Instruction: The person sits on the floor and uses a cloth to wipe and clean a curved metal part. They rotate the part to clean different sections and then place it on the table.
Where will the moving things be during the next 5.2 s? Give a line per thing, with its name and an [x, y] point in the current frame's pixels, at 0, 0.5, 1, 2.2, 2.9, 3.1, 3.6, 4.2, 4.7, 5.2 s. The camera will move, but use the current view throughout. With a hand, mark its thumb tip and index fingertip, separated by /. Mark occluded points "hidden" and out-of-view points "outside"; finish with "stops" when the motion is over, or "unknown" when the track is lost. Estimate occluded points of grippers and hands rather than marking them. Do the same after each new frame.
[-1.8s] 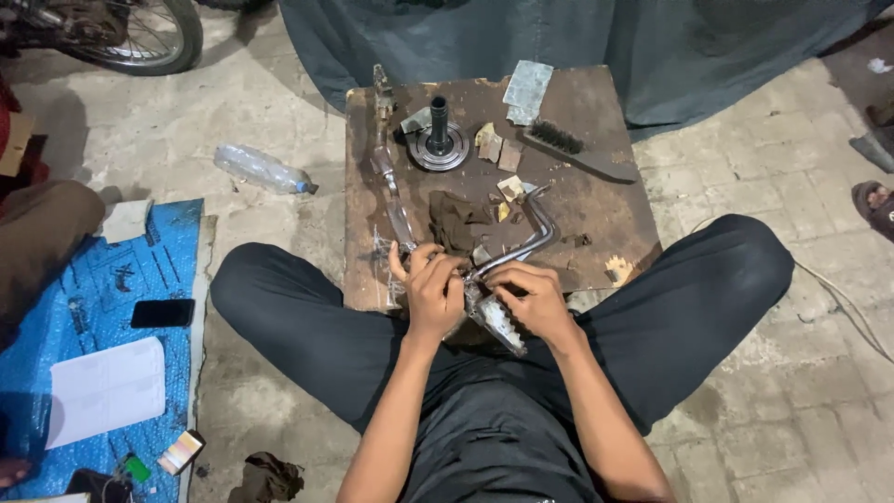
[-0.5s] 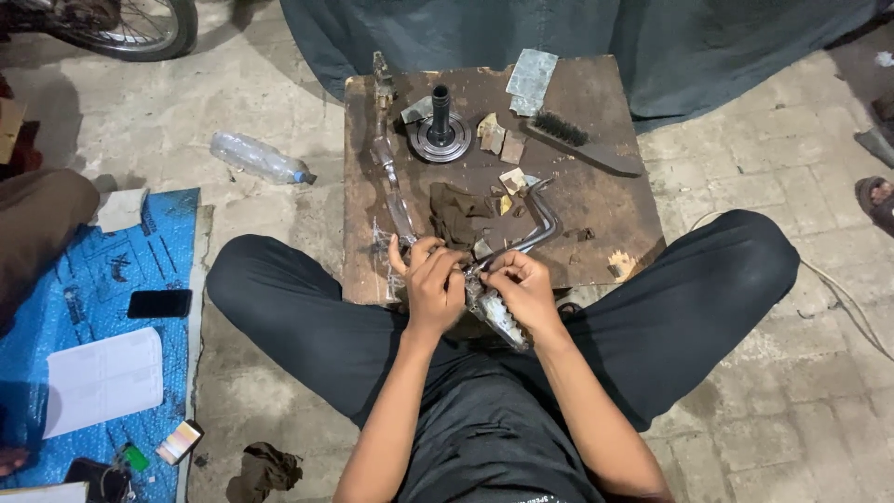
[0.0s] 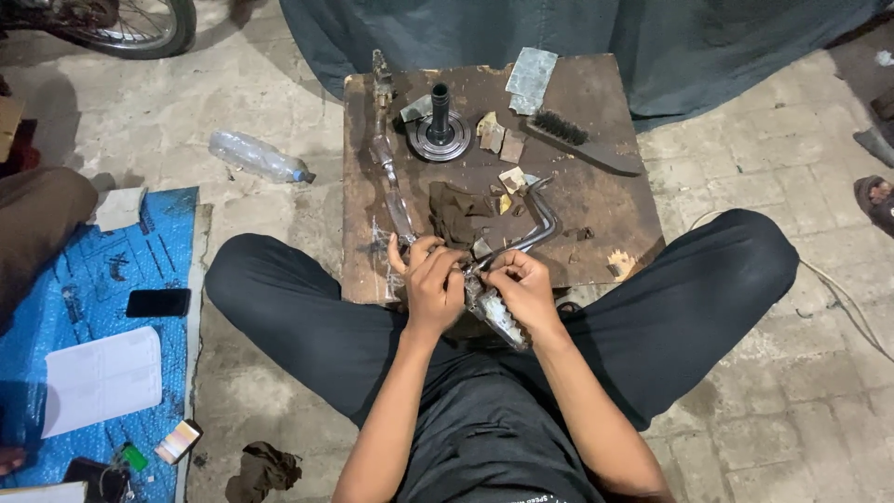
left hand: [453, 256]/[470, 258] [452, 256]/[469, 259] [451, 256]/[469, 259] [454, 255]/[470, 259] [454, 257]/[468, 258] [453, 256]/[469, 257] [454, 256]/[470, 258] [454, 256]/[468, 258] [452, 257]/[475, 260] [465, 271]/[467, 267]

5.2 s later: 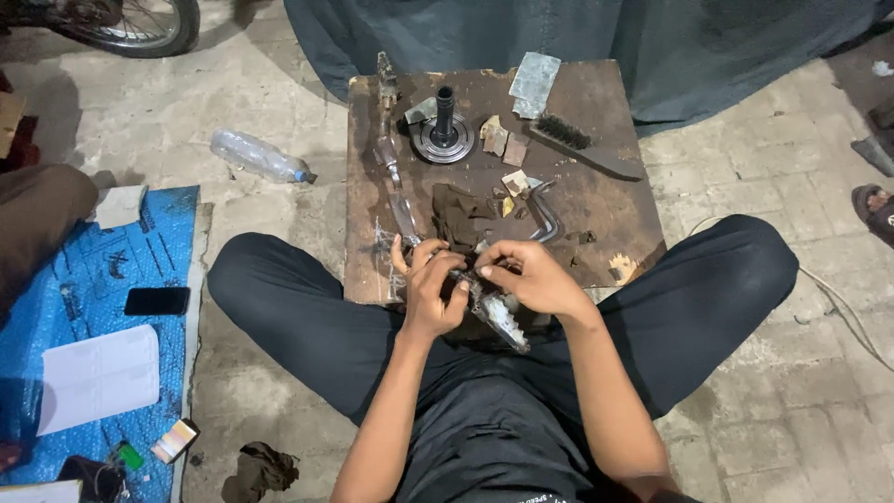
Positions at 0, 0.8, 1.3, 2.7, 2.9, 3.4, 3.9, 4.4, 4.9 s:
small sandpaper scrap: [478, 268] [483, 287] [481, 287] [495, 285] [492, 283] [491, 290] [495, 286] [491, 282] [492, 297]
left hand: [467, 273]/[469, 270] [468, 277]/[465, 281] [469, 275]/[464, 280] [467, 274]/[464, 279] [468, 274]/[465, 279] [470, 276]/[466, 280] [471, 278]/[465, 281] [493, 314]/[453, 275] [524, 327]/[453, 282]
right hand: [485, 271]/[478, 269] [491, 288]/[488, 292] [492, 289]/[491, 294] [501, 289]/[495, 291] [500, 285]/[495, 288] [501, 287]/[494, 296] [503, 288]/[500, 291] [503, 284]/[495, 289] [497, 299]/[489, 299]

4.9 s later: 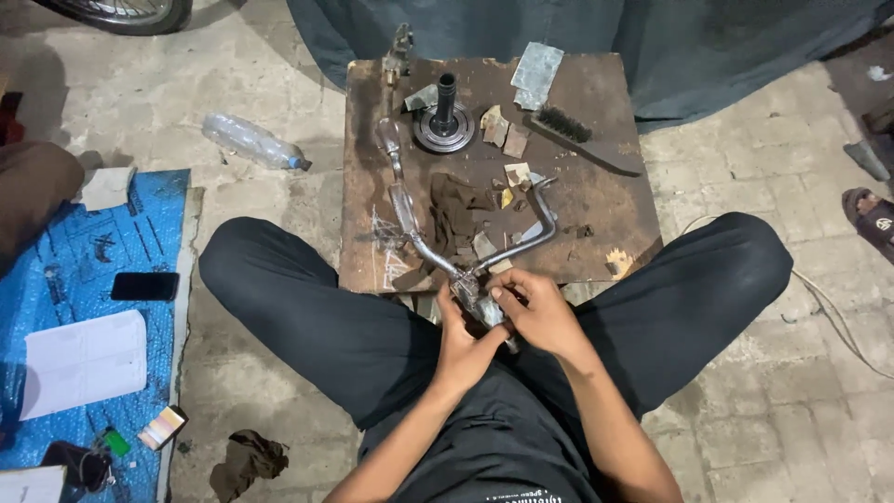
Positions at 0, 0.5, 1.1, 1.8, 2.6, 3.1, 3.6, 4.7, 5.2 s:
curved metal footrest bar: [405, 212] [406, 213] [410, 214] [410, 211] [406, 206] [408, 200] [407, 202] [411, 204] [431, 193]
small sandpaper scrap: [490, 289] [492, 291] [506, 296] [533, 275] [572, 228] hidden hidden hidden hidden
left hand: [523, 320]/[452, 272] [508, 326]/[496, 313] [510, 332]/[496, 314] [518, 325]/[498, 325] [500, 340]/[472, 347] [459, 254]/[457, 258] [457, 247]/[456, 266] [460, 253]/[482, 240] [514, 290]/[517, 279]
right hand: [496, 291]/[487, 291] [500, 293]/[492, 293] [511, 300]/[504, 290] [535, 275]/[530, 265] [568, 231]/[568, 223] [461, 359]/[495, 248] [501, 307]/[489, 246] [537, 261]/[517, 221] [542, 200]/[534, 186]

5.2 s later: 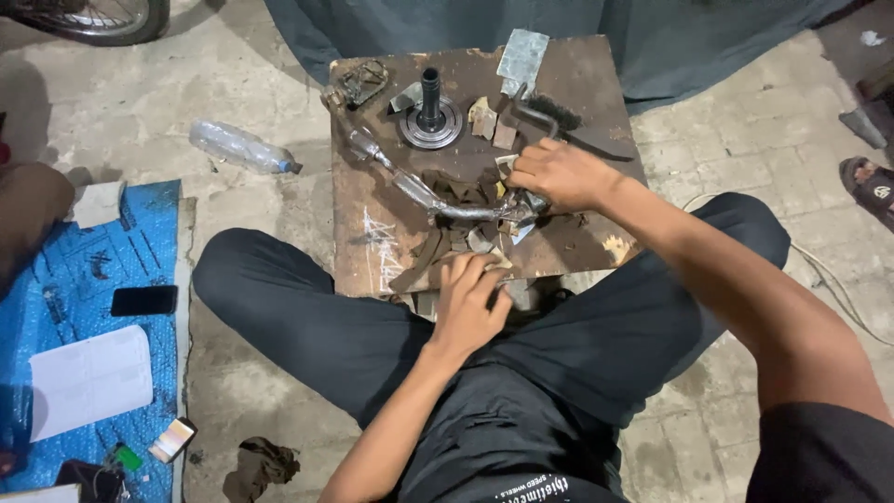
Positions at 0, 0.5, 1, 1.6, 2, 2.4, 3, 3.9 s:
flat metal blade: [522, 232] [533, 231] [546, 253] hidden hidden hidden hidden [553, 247]
left hand: [507, 287]/[509, 276] [529, 263]/[526, 258] [524, 273]/[527, 253] [520, 251]/[510, 252] [502, 223]/[490, 221] [501, 229]/[491, 228] [504, 228]/[493, 230] [540, 246]/[536, 234]
right hand: [531, 193]/[522, 179] [558, 195]/[522, 171] [547, 189]/[520, 173] [554, 213]/[518, 175] [552, 221]/[510, 171] [547, 221]/[511, 170] [538, 232]/[520, 176] [548, 262]/[543, 279]

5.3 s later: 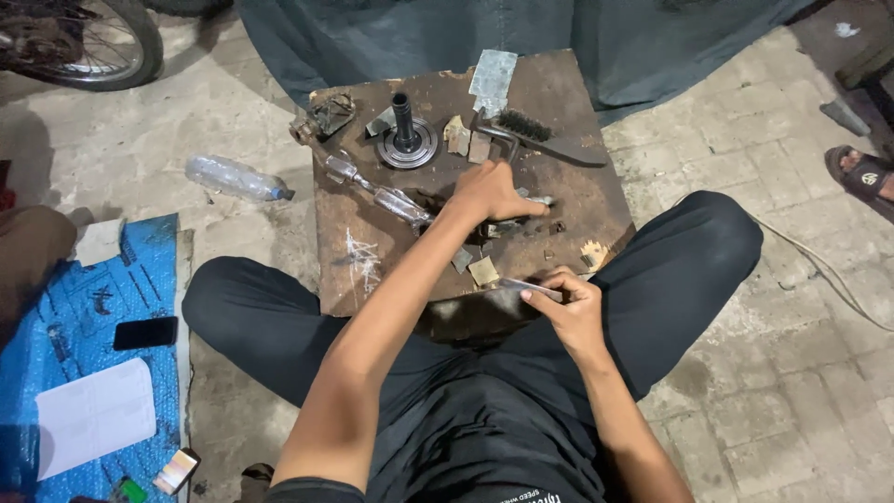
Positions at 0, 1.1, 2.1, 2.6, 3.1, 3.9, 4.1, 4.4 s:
flat metal blade: [529, 288] [521, 244] [515, 247] [514, 246] [513, 246] [514, 246] [506, 248] [506, 249]
right hand: [521, 290]/[533, 294] [515, 245]/[514, 243] [511, 245]/[507, 244] [509, 247]/[507, 245] [508, 246]/[507, 246] [513, 248]/[510, 246] [506, 250]/[503, 249] [506, 252]/[502, 251]

